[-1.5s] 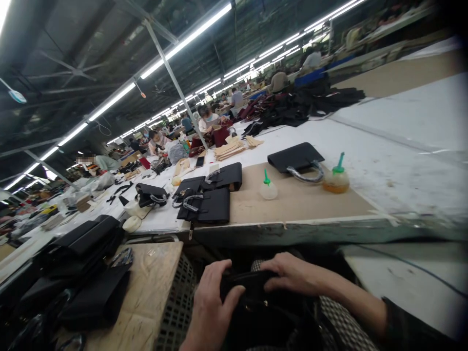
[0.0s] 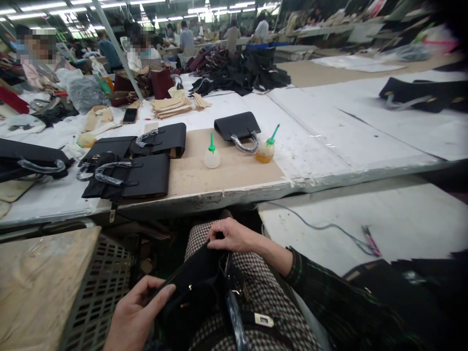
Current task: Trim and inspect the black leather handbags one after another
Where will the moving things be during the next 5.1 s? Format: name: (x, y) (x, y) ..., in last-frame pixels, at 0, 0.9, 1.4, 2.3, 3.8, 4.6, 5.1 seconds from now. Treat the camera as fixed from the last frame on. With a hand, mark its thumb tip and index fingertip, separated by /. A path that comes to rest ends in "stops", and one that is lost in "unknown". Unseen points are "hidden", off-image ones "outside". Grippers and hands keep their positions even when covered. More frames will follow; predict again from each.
black leather handbag: (197, 295) (198, 301) (202, 302) (206, 275) (199, 287) (215, 282) (221, 272)
left hand: (173, 286)/(168, 293) (180, 270)/(181, 265) (194, 265)/(188, 282) (212, 257)/(204, 255) (198, 261)/(197, 250) (203, 253)/(202, 248) (211, 242)/(204, 249)
right hand: (210, 246)/(212, 245) (213, 247)/(215, 247) (216, 250)/(217, 248) (213, 248)/(215, 250) (235, 268)/(230, 252) (245, 274)/(241, 262) (245, 266)/(243, 251)

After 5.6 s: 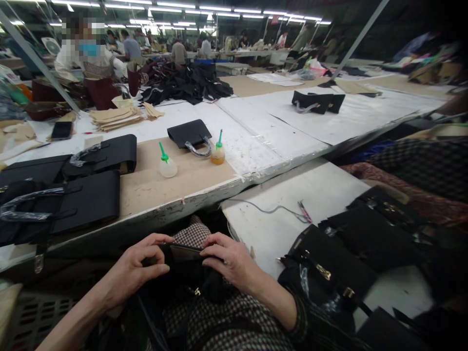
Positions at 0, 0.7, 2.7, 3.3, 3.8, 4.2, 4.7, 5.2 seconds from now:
black leather handbag: (181, 281) (181, 285) (157, 300) (182, 302) (192, 297) (195, 295) (192, 298) (182, 309)
left hand: (167, 264)/(157, 272) (168, 248)/(161, 258) (154, 284)/(151, 248) (151, 302)/(171, 265) (174, 262)/(178, 263) (175, 258)/(177, 267) (167, 274)/(166, 270) (159, 298)/(156, 279)

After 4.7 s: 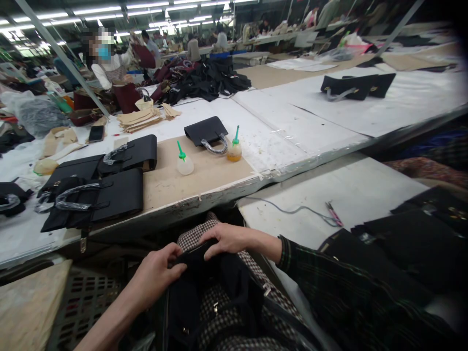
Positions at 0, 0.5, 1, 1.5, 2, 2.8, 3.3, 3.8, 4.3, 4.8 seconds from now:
black leather handbag: (208, 291) (199, 299) (188, 307) (194, 297) (201, 292) (204, 286) (202, 284) (204, 283) (204, 284) (197, 287)
left hand: (186, 265)/(185, 262) (178, 286)/(176, 269) (162, 294)/(165, 269) (164, 275)/(165, 276) (178, 266)/(176, 269) (180, 266)/(180, 270) (179, 265)/(177, 271) (184, 268)/(184, 274) (184, 269)/(183, 275) (178, 261)/(175, 262)
right hand: (206, 259)/(199, 252) (203, 249)/(200, 250) (200, 257)/(185, 256) (199, 256)/(190, 258) (203, 253)/(195, 254) (202, 249)/(197, 252) (202, 249)/(197, 251) (196, 249)/(194, 247) (194, 253)/(194, 255) (206, 242)/(194, 243)

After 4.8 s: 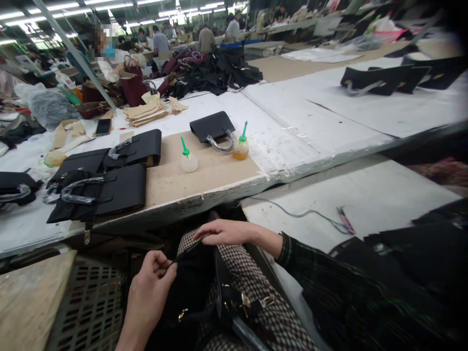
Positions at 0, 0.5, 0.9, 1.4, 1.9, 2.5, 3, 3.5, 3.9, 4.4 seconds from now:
black leather handbag: (194, 290) (185, 287) (187, 281) (194, 286) (201, 290) (213, 300) (208, 294) (203, 292) (202, 291) (200, 290)
left hand: (177, 262)/(173, 262) (180, 254)/(189, 248) (185, 251)/(194, 249) (188, 255)/(191, 254) (189, 256)/(191, 256) (192, 257)/(193, 263) (199, 266)/(202, 250) (200, 261)/(201, 256) (200, 260)/(200, 255) (198, 256)/(199, 254)
right hand: (205, 244)/(193, 244) (210, 238)/(198, 239) (212, 235)/(202, 235) (210, 244)/(204, 233) (215, 246)/(211, 234) (215, 251)/(209, 242) (212, 247)/(208, 240) (213, 245)/(208, 240) (208, 241)/(206, 239) (210, 241)/(208, 241)

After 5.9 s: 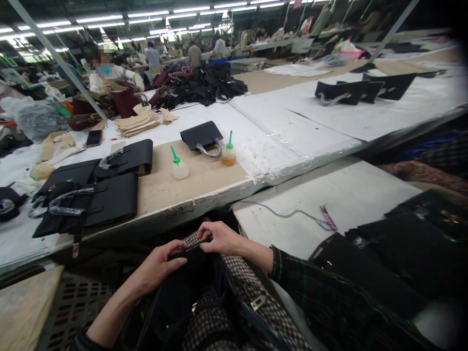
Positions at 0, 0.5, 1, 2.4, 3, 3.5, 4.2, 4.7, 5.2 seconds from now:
black leather handbag: (190, 294) (200, 292) (192, 299) (176, 318) (175, 318) (173, 322) (173, 322) (175, 318) (176, 317)
left hand: (188, 260)/(193, 250) (194, 251)/(196, 253) (188, 271)/(191, 259) (172, 284)/(176, 290) (167, 282)/(171, 289) (163, 288)/(168, 291) (164, 294)/(169, 290) stops
right hand: (204, 249)/(200, 240) (203, 248)/(199, 242) (193, 253)/(190, 249) (184, 281)/(177, 277) (176, 278)/(169, 274) (172, 277)/(169, 276) (181, 277)/(178, 279) (174, 275)/(177, 270) (174, 273)/(178, 268)

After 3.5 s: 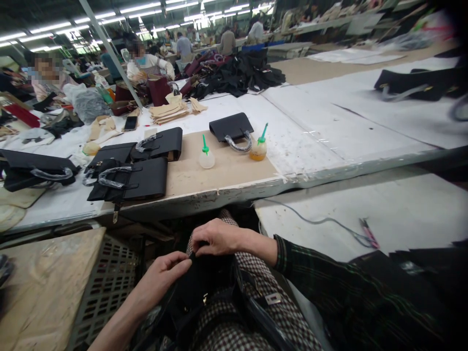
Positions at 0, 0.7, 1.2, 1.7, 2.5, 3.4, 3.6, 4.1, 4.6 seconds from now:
black leather handbag: (199, 292) (198, 293) (200, 290) (201, 289) (212, 275) (209, 271) (208, 267) (201, 275) (215, 217)
left hand: (192, 262)/(194, 266) (192, 267)/(195, 266) (191, 267)/(192, 264) (192, 269)/(192, 265) (192, 257)/(193, 260) (193, 262)/(192, 266) (186, 269)/(184, 277) (178, 279)/(178, 287) (116, 250)/(117, 231)
right hand: (199, 255)/(196, 253) (206, 257)/(203, 258) (200, 253)/(202, 250) (200, 251)/(203, 249) (198, 251)/(195, 256) (205, 255)/(206, 258) (205, 255)/(207, 260) (200, 273)/(201, 273) (236, 197)/(230, 198)

